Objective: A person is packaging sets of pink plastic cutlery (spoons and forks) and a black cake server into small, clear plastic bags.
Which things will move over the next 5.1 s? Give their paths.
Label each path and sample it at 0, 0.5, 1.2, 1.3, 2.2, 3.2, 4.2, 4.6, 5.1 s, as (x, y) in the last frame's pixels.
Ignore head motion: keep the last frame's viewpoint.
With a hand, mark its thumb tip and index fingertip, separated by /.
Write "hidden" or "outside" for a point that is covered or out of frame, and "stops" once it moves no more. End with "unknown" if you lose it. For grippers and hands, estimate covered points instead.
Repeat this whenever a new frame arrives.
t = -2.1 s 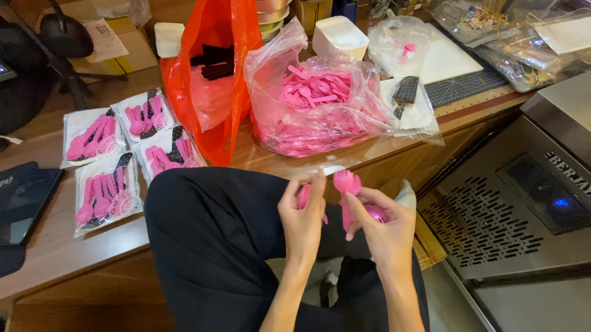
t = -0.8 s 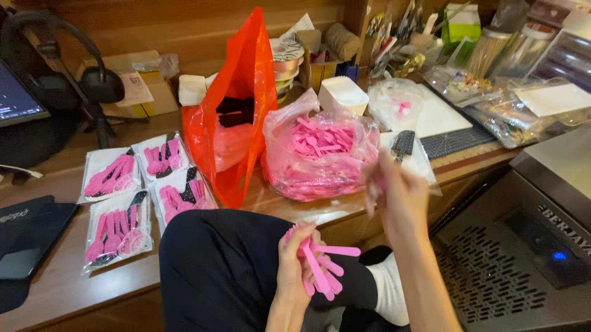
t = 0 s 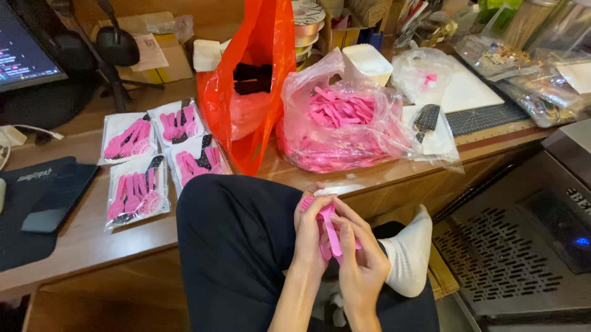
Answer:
bunch of pink plastic forks: (328, 227) (336, 224) (339, 227) (339, 227) (357, 230) (377, 218) (366, 210) (379, 211) (374, 210)
left hand: (331, 202)/(323, 194) (333, 202)/(335, 197) (328, 203)/(334, 199) (328, 204)/(333, 198) (332, 199)/(340, 207) (363, 208)/(363, 208) (350, 203)/(348, 186) (356, 205)/(362, 193) (356, 204)/(358, 189)
right hand: (345, 230)/(331, 221) (351, 230)/(343, 222) (348, 228)/(341, 230) (348, 227)/(340, 231) (373, 226)/(373, 221) (407, 216)/(395, 207) (397, 220)/(397, 213) (411, 221)/(412, 212) (405, 218)/(403, 209)

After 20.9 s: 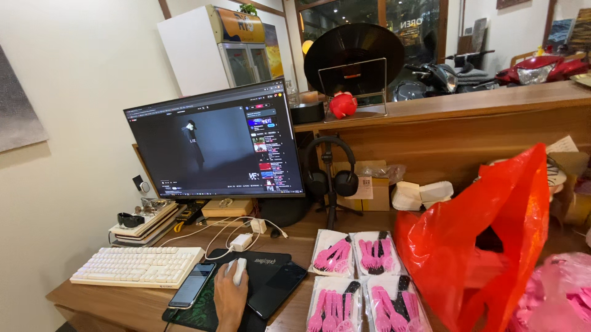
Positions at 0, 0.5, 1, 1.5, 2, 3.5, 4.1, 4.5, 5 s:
white computer mouse: (239, 271) hidden hidden hidden hidden hidden hidden (278, 299) (278, 299)

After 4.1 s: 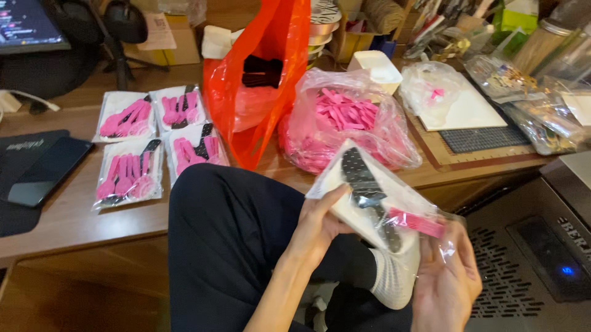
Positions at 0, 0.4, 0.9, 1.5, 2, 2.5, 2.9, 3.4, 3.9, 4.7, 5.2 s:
bunch of pink plastic forks: (417, 223) (353, 223) (364, 225) (354, 223) (344, 214) (338, 207) (340, 203) (346, 203) (349, 204) (338, 203) (330, 199)
clear bag with black cake server and white plates: (374, 201) (319, 204) (324, 212) (329, 204) (320, 194) (331, 204) (333, 209) (335, 212) (336, 214) (338, 214) (331, 208)
left hand: (346, 193)/(345, 177) (297, 181)/(285, 156) (276, 175)/(284, 161) (307, 174)/(306, 162) (293, 167)/(315, 155) (311, 176)/(335, 169) (311, 179)/(333, 171) (312, 180)/(332, 172) (318, 184)/(336, 176) (310, 183)/(335, 180) (304, 180)/(328, 174)
right hand: (451, 233)/(451, 228) (391, 228)/(388, 225) (396, 232)/(396, 226) (382, 240)/(388, 236) (375, 234)/(369, 231) (358, 232)/(364, 237) (343, 232)/(358, 223) (346, 236)/(356, 228) (348, 240)/(353, 223) (337, 243)/(338, 233) (328, 248)/(330, 224)

